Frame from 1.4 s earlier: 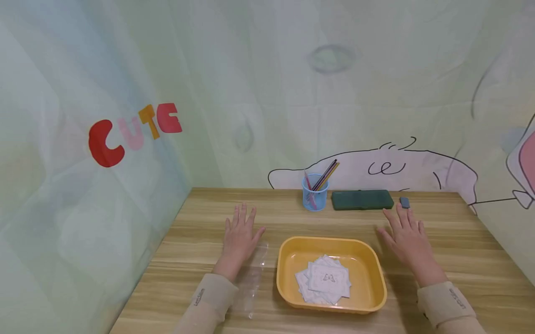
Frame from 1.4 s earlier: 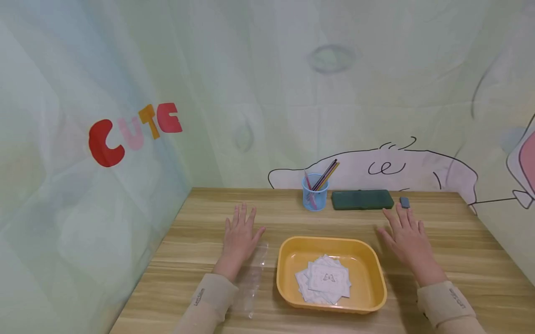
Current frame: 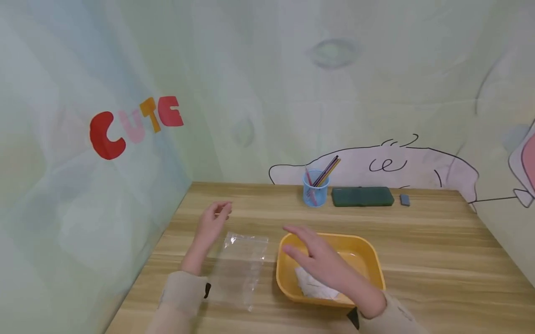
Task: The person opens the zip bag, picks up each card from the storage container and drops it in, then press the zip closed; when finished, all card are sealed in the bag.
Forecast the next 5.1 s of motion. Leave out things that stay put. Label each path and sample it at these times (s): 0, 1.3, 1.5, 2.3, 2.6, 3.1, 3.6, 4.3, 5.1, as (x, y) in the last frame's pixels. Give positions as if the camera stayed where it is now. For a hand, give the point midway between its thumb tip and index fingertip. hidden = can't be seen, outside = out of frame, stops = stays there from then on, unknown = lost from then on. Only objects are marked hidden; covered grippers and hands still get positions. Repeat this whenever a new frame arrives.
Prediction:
clear plastic zip bag: (237, 270) (230, 272) (230, 272) (234, 265) (244, 252) (297, 247) (317, 242) (314, 243) (323, 242)
left hand: (221, 204) (204, 250) (202, 252) (206, 249) (214, 236) (262, 234) (284, 226) (287, 215) (314, 238)
right hand: (273, 235) (243, 268) (243, 272) (232, 262) (246, 250) (296, 251) (335, 226) (333, 226) (312, 244)

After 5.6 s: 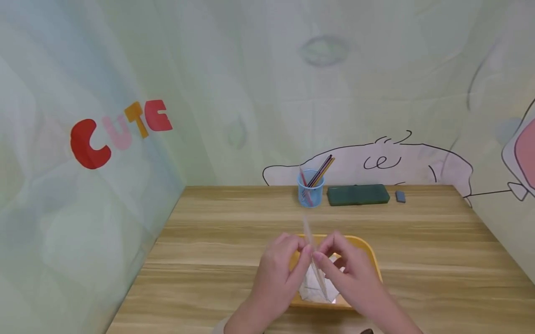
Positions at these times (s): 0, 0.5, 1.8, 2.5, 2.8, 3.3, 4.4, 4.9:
clear plastic zip bag: (314, 258) (316, 265) (294, 236) (301, 251) (302, 255) (292, 253) (276, 245) (242, 248)
left hand: (300, 251) (301, 253) (295, 254) (313, 276) (306, 264) (302, 255) (280, 241) (248, 245)
right hand: (305, 255) (305, 260) (309, 239) (302, 256) (306, 258) (295, 261) (310, 243) (327, 264)

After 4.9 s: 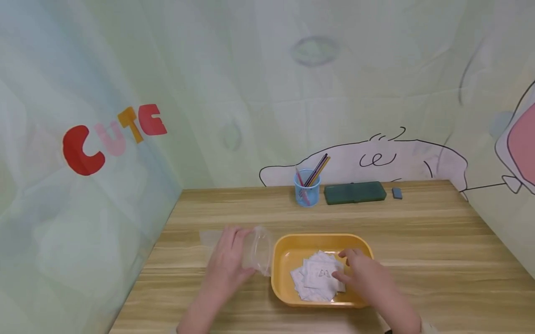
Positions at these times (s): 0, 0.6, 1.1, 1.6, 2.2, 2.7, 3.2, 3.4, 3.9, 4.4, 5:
clear plastic zip bag: (238, 250) (239, 254) (239, 253) (238, 254) (239, 254) (243, 252) (251, 250) (254, 250) (261, 250) (263, 251) (266, 251)
white butterfly card: (324, 273) (324, 270) (323, 274) (319, 276) (319, 266) (319, 246) (310, 247) (306, 249) (292, 250) (285, 252) (280, 254)
left hand: (244, 247) (249, 253) (249, 253) (249, 253) (250, 253) (255, 253) (264, 251) (267, 251) (274, 251) (276, 251) (280, 250)
right hand: (325, 263) (325, 273) (325, 276) (323, 271) (322, 254) (327, 236) (323, 235) (317, 238) (300, 240) (287, 242) (276, 258)

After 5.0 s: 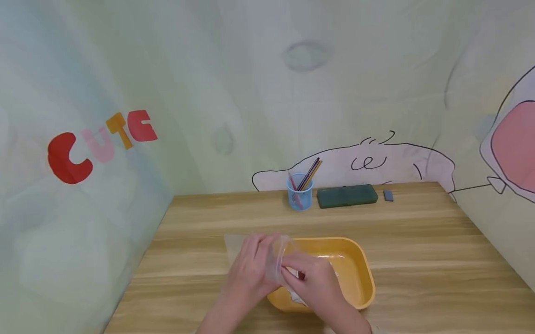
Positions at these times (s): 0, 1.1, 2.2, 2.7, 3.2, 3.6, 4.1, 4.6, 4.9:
clear plastic zip bag: (259, 257) (239, 252) (239, 255) (241, 255) (243, 255) (244, 254) (250, 255) (253, 256) (254, 256)
white butterfly card: hidden (310, 280) (305, 288) (318, 271) (314, 244) (294, 252) (279, 256) (269, 258) (262, 261)
left hand: (273, 255) (246, 251) (246, 252) (249, 251) (251, 252) (254, 252) (259, 254) stops
right hand: (269, 264) (314, 286) (306, 272) (312, 246) (324, 227) (307, 236) (289, 239) (269, 249) (261, 264)

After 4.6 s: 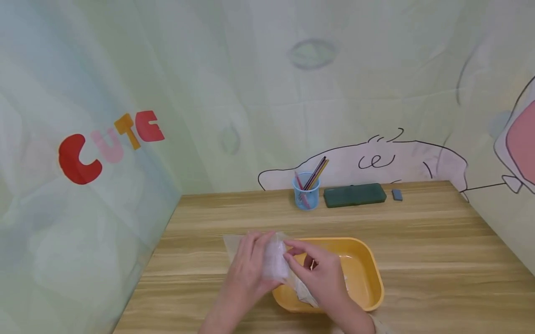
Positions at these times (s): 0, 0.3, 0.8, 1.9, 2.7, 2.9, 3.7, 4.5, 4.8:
white butterfly card: (322, 281) (322, 281) (322, 281) (321, 280) (317, 243) (311, 243) (284, 253) (276, 258) (274, 262)
right hand: (275, 250) (268, 265) (306, 253) (320, 264) (327, 237) (324, 240) (293, 251) (273, 254) (271, 258)

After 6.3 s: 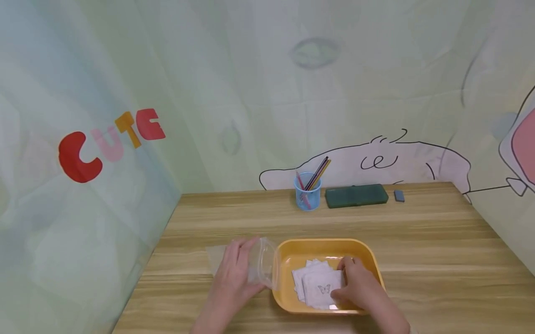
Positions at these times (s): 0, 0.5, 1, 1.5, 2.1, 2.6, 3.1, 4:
clear plastic zip bag: (246, 263) (246, 265) (245, 268) (248, 266) (250, 265) (251, 265) (253, 265) (258, 268)
white butterfly card: (324, 289) (317, 289) (322, 266) (312, 262) (304, 264) (300, 265) (287, 267) (273, 271)
left hand: (254, 259) (253, 261) (254, 264) (256, 262) (260, 261) (261, 262) (263, 263) (267, 264)
right hand: (323, 279) (318, 266) (325, 243) (323, 245) (314, 249) (312, 251) (297, 251) (274, 257)

